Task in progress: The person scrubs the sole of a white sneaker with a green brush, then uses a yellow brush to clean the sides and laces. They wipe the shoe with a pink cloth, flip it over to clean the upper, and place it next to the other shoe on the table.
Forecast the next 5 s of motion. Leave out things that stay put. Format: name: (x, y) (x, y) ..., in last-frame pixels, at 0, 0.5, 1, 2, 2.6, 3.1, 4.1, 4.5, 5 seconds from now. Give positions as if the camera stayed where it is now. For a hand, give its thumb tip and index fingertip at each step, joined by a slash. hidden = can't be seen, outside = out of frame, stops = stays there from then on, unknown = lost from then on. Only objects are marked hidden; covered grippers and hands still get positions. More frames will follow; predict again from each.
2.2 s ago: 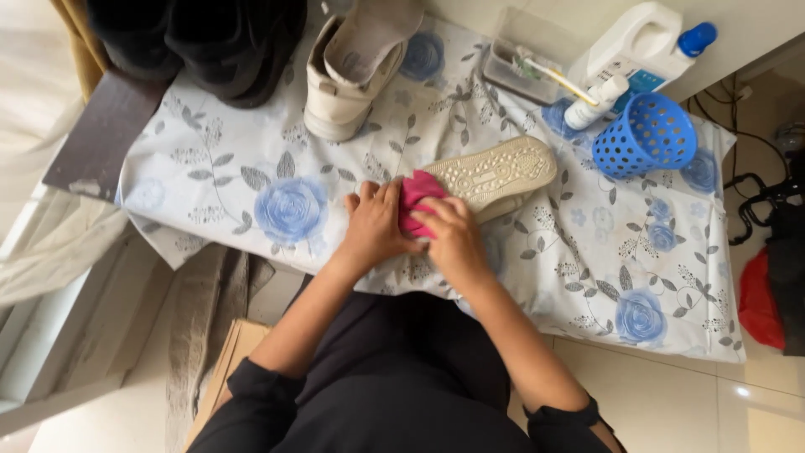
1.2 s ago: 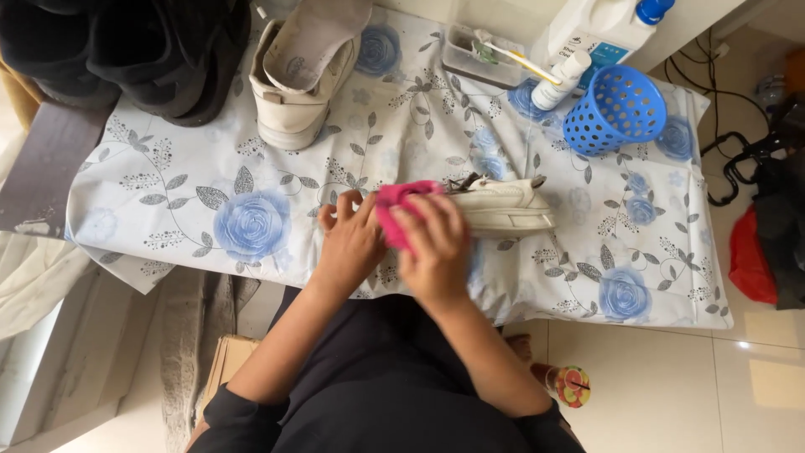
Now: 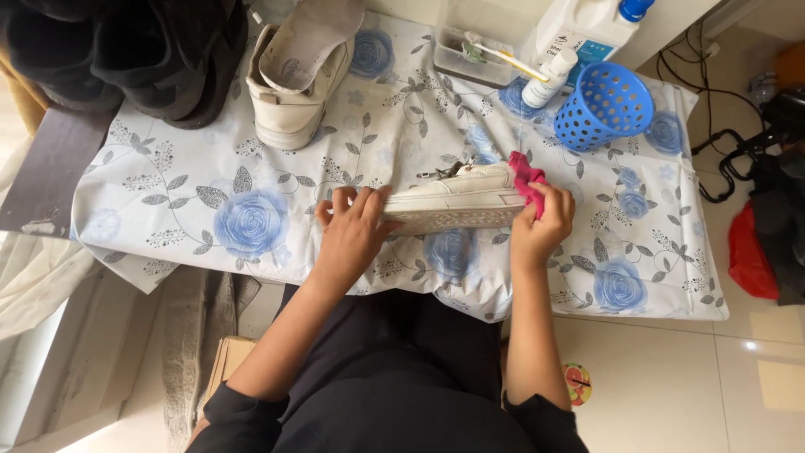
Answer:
pink cloth: (527, 182) (398, 190) (393, 207) (398, 207) (338, 219) (443, 244) (471, 186) (460, 196) (520, 180)
left hand: (395, 228)/(385, 190) (375, 242)/(359, 183) (383, 214)/(394, 191) (376, 221)/(370, 199) (315, 242)/(311, 220) (411, 254)/(416, 230) (424, 229)/(417, 188) (425, 235)/(419, 195) (402, 225)/(391, 196)
right hand: (543, 198)/(528, 188) (401, 207)/(386, 180) (410, 229)/(415, 173) (451, 217)/(456, 175) (451, 214)/(462, 170) (454, 251)/(456, 245) (474, 199)/(464, 188) (461, 209)/(447, 186) (514, 180)/(508, 170)

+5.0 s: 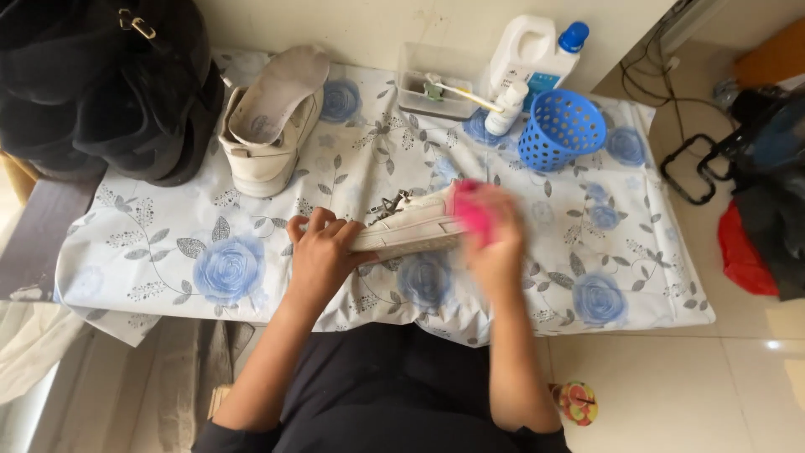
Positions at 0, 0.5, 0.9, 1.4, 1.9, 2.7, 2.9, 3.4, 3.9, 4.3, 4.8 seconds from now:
white sneaker: (413, 226) (413, 223) (421, 224) (395, 206) (382, 215) (383, 186) (375, 177) (390, 174) (383, 193) stops
pink cloth: (472, 209) (483, 215) (525, 217) (418, 262) (416, 187) (374, 285) (371, 306) (393, 252) (415, 265) (392, 248) (372, 245)
left hand: (372, 259)/(359, 233) (373, 255)/(357, 226) (379, 256)/(352, 228) (376, 221)/(368, 237) (373, 220)/(376, 243) (367, 190)/(382, 219) (359, 179)/(377, 201) (387, 206)/(386, 217) (416, 286)/(400, 225) (363, 264)/(344, 260) (356, 248)/(347, 227)
right hand: (466, 210)/(459, 201) (482, 223)/(479, 214) (516, 212)/(522, 208) (416, 271)/(411, 261) (415, 206)/(410, 196) (363, 311)/(358, 293) (380, 316)/(378, 297) (389, 271)/(374, 249) (421, 260)/(426, 246) (446, 225)/(444, 243) (406, 247)/(423, 237)

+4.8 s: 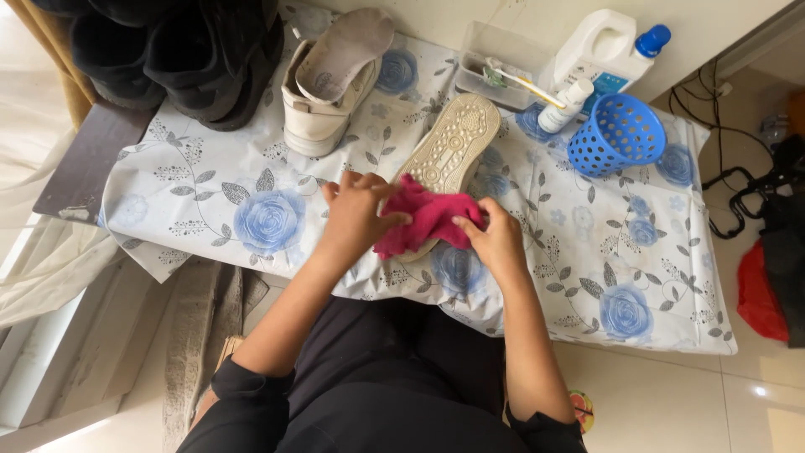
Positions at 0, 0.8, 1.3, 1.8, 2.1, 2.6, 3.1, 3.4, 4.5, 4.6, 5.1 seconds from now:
white sneaker: (440, 167) (440, 167) (440, 167) (440, 167) (440, 167) (425, 181) (433, 177) (442, 164) (445, 164) (443, 166) (443, 173)
pink cloth: (425, 218) (448, 147) (416, 186) (419, 198) (419, 192) (430, 166) (416, 257) (431, 214) (462, 149) (488, 130) (481, 133)
left hand: (405, 219)/(399, 197) (369, 163)/(376, 148) (427, 215)/(416, 173) (386, 242)/(394, 216) (392, 230)/(392, 198) (376, 224)/(371, 185) (381, 210)/(370, 174) (390, 186)/(375, 167) (445, 240)/(409, 170) (447, 243)/(410, 168) (448, 246)/(414, 172)
right hand: (452, 226)/(470, 219) (497, 208)/(499, 201) (424, 214)/(421, 183) (401, 283)/(402, 265) (417, 230)/(408, 206) (437, 186)/(422, 162) (423, 265)/(400, 268) (395, 249)/(401, 225) (436, 167)/(423, 161) (460, 134)/(452, 124) (454, 140)/(442, 130)

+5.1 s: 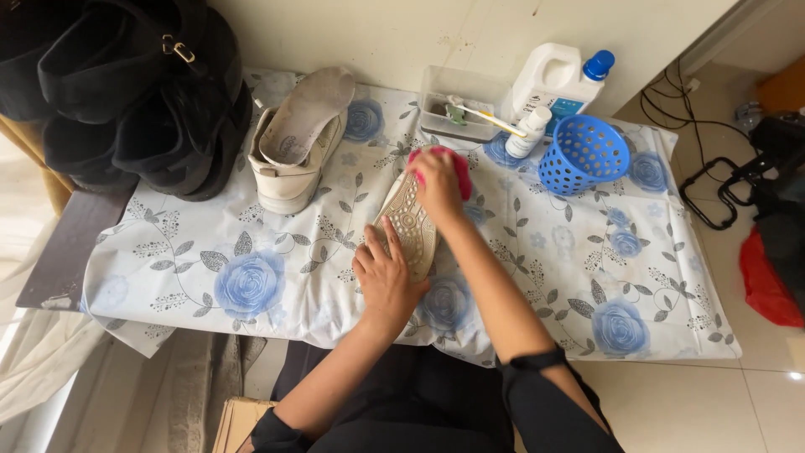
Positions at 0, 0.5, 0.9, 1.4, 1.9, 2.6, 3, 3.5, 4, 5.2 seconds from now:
white sneaker: (411, 216) (421, 205) (418, 205) (417, 208) (413, 211) (422, 203) (434, 226) (448, 230) (438, 231) (439, 228)
pink cloth: (447, 171) (487, 156) (421, 227) (436, 214) (440, 195) (430, 226) (492, 174) (533, 206) (424, 279) (454, 282)
left hand: (427, 286)/(383, 219) (425, 286)/(389, 215) (426, 286)/(386, 220) (428, 276)/(400, 221) (424, 293)/(407, 221) (422, 284)/(399, 207) (415, 288)/(385, 197) (407, 216)/(420, 230) (327, 218)/(314, 204) (431, 246)/(409, 204)
right hand: (422, 180)/(409, 173) (485, 147)/(483, 140) (410, 242)/(397, 226) (400, 224)/(391, 222) (410, 209)/(398, 195) (423, 243)/(414, 227) (473, 177)/(458, 171) (548, 194)/(556, 184) (382, 294)/(377, 287) (455, 289)/(456, 279)

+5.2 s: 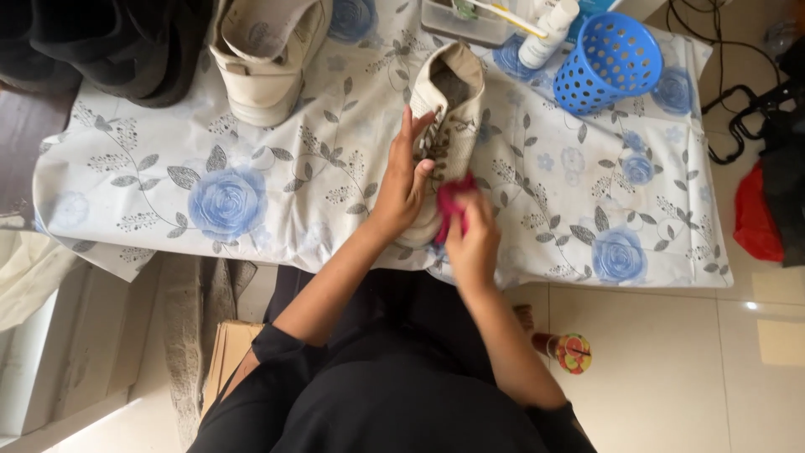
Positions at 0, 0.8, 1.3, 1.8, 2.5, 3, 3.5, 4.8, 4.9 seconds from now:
white sneaker: (440, 141) (444, 138) (443, 139) (420, 146) (422, 132) (426, 138) (438, 128) (449, 132) (442, 137)
pink cloth: (454, 204) (486, 131) (484, 193) (427, 88) (429, 67) (410, 69) (444, 232) (440, 198) (461, 124)
left hand: (431, 160)/(407, 108) (462, 225)/(431, 132) (449, 201)/(395, 125) (400, 178)/(349, 137) (463, 219)/(384, 146) (469, 235)/(391, 150) (454, 233)/(442, 199) (468, 236)/(401, 178) (469, 231)/(397, 173)
right hand: (455, 211)/(457, 200) (483, 136)/(490, 123) (483, 192)/(482, 180) (401, 126)/(395, 128) (427, 95)/(411, 73) (424, 79)/(411, 65) (443, 219)/(435, 199) (462, 199)/(422, 179) (481, 143)/(460, 103)

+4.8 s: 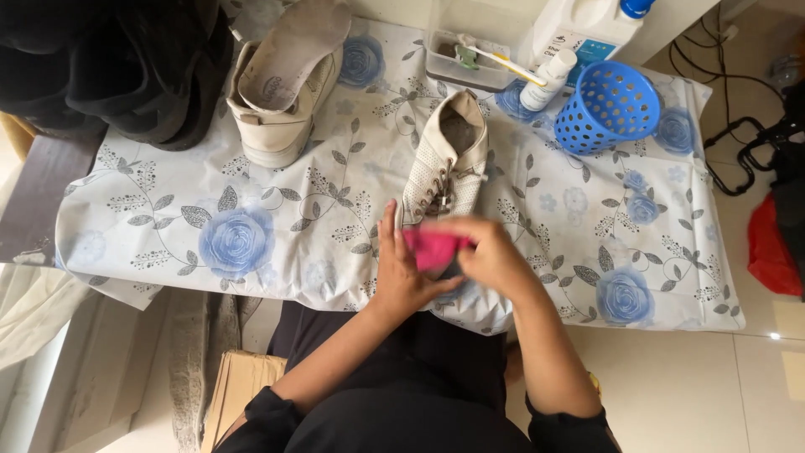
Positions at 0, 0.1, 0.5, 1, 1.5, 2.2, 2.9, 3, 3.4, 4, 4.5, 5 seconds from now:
white sneaker: (444, 180) (438, 184) (439, 183) (433, 208) (431, 215) (439, 211) (432, 179) (434, 184) (420, 183) (408, 196) (411, 183) (415, 183)
pink cloth: (434, 247) (454, 176) (461, 194) (466, 142) (445, 131) (528, 164) (531, 176) stops
grey insole: (293, 54) (293, 54) (293, 54) (293, 54) (293, 54) (293, 54) (293, 54) (293, 54) (293, 54) (293, 54) (296, 47) (521, 274)
left hand: (465, 279)/(396, 229) (466, 275)/(392, 225) (458, 286)/(419, 204) (470, 100)/(449, 120) (440, 148)/(425, 103) (438, 129)/(443, 127) (458, 218)/(475, 200) (432, 222)/(424, 169) (399, 212)/(391, 170) (377, 179)/(375, 166) (392, 187)/(392, 167) (411, 171)/(406, 172)
right hand: (457, 246)/(417, 228) (475, 191)/(453, 156) (481, 197)/(464, 175) (466, 169)/(447, 149) (469, 150)/(436, 131) (535, 188)/(540, 142) (441, 286)/(453, 274) (476, 258)/(474, 258) (439, 234)/(443, 234) (388, 133)/(378, 90) (295, 81)/(275, 71) (554, 323)/(550, 299)

